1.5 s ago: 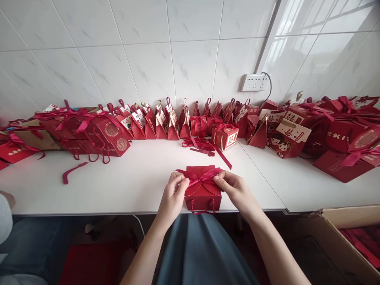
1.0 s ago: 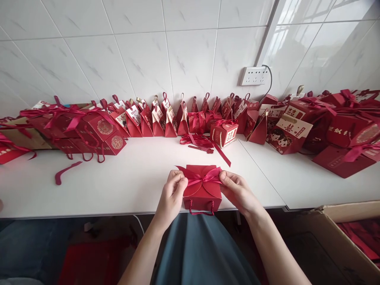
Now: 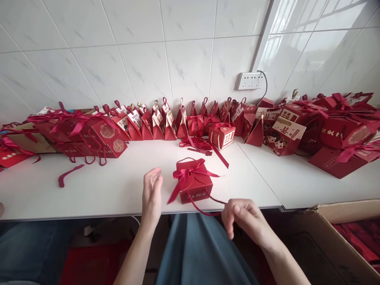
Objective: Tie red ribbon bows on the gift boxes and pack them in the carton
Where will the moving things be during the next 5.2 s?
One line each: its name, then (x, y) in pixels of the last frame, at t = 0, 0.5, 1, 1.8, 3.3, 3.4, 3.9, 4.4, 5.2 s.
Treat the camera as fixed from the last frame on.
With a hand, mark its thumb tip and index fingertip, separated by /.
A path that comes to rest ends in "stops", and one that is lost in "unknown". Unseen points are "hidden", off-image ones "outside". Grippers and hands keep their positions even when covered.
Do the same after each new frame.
red gift box with ribbon bow and cord handles: (194, 182) (193, 183) (196, 191) (199, 191) (201, 192) (201, 192) stops
left hand: (161, 175)/(161, 170) (177, 180)/(178, 178) (186, 170)/(187, 177) (197, 177)/(192, 181) (202, 177)/(198, 178) (200, 174)/(196, 172) (186, 179)/(176, 194) (181, 179)/(179, 194) (183, 177)/(183, 186)
right hand: (228, 201)/(228, 222) (211, 180)/(215, 196) (211, 191)/(211, 211) (200, 216)/(201, 238) (228, 176)/(230, 194) (226, 158)/(227, 177) (204, 167)/(216, 178) (212, 170)/(218, 183) (211, 210)/(206, 165)

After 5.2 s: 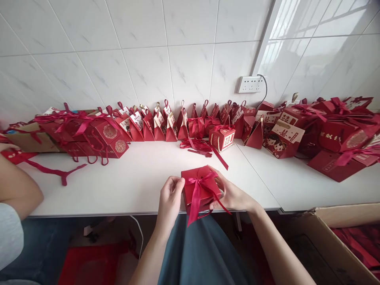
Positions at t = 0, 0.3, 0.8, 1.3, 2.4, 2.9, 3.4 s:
red gift box with ribbon bow and cord handles: (200, 189) (202, 187) (218, 195) (219, 197) outside outside outside
left hand: (183, 178)/(183, 186) (186, 185)/(186, 190) (226, 226)/(238, 236) (192, 191)/(192, 195) unknown
right hand: (210, 210)/(205, 166) (206, 205)/(217, 161) (217, 211)/(243, 167) (220, 214)/(244, 170) unknown

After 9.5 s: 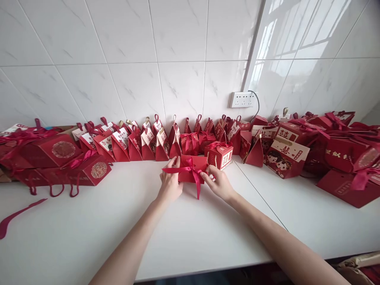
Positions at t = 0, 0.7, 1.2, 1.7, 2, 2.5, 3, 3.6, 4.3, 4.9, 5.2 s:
left hand: (181, 178)/(184, 159) (186, 170)/(183, 176) (196, 182)/(195, 186) (187, 171)/(183, 165) (183, 169)/(182, 176) (181, 169)/(179, 180) (183, 170)/(180, 179) (188, 173)/(179, 162) (186, 174)/(177, 159) (188, 174)/(182, 162) (189, 174)/(179, 176)
right hand: (202, 172)/(207, 179) (204, 170)/(211, 177) (209, 164)/(212, 171) (202, 173)/(207, 179) (205, 169)/(208, 177) (206, 167)/(207, 175) (205, 168)/(207, 174) (202, 171)/(207, 172) (201, 172)/(206, 180) (203, 168)/(209, 174) (205, 166)/(210, 173)

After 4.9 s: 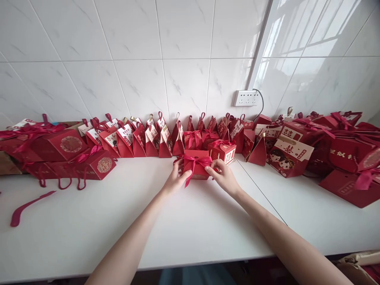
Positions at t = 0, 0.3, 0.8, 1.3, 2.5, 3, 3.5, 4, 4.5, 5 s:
red gift box with gold emblem and ribbon: (196, 165) (196, 166) (198, 172) (195, 172) (198, 174) (198, 175) (197, 176) (194, 180) (194, 185) (202, 191)
left hand: (191, 170)/(185, 159) (191, 170)/(182, 172) (169, 158)/(169, 166) (136, 157)/(135, 163) (185, 164)/(182, 172) (184, 166)/(179, 171) (184, 167)/(175, 173) (180, 166)/(171, 176) (179, 172)/(169, 180) (189, 185)/(184, 193)
right hand: (206, 165)/(212, 171) (208, 163)/(212, 170) (219, 155)/(221, 161) (244, 150)/(247, 151) (209, 164)/(210, 166) (212, 161)/(212, 163) (214, 158)/(219, 169) (216, 165)/(223, 175) (218, 169)/(224, 180) (207, 175)/(204, 185)

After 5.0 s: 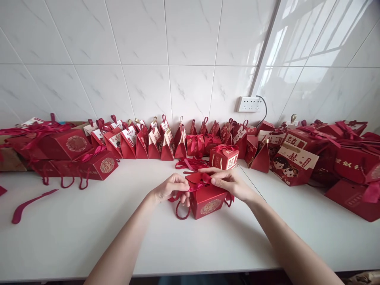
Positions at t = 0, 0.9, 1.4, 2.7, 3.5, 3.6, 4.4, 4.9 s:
left hand: (192, 189)/(187, 197) (193, 180)/(192, 187) (193, 176)/(194, 180) (202, 169)/(201, 169) (205, 175)/(207, 183) (206, 175)/(207, 185) (203, 171)/(204, 176) (194, 170)/(192, 176)
right hand: (210, 180)/(207, 190) (206, 173)/(198, 177) (208, 172)/(198, 173) (206, 173)/(210, 165) (209, 174)/(212, 174) (208, 174)/(213, 176) (209, 179)/(207, 182) (218, 173)/(215, 178)

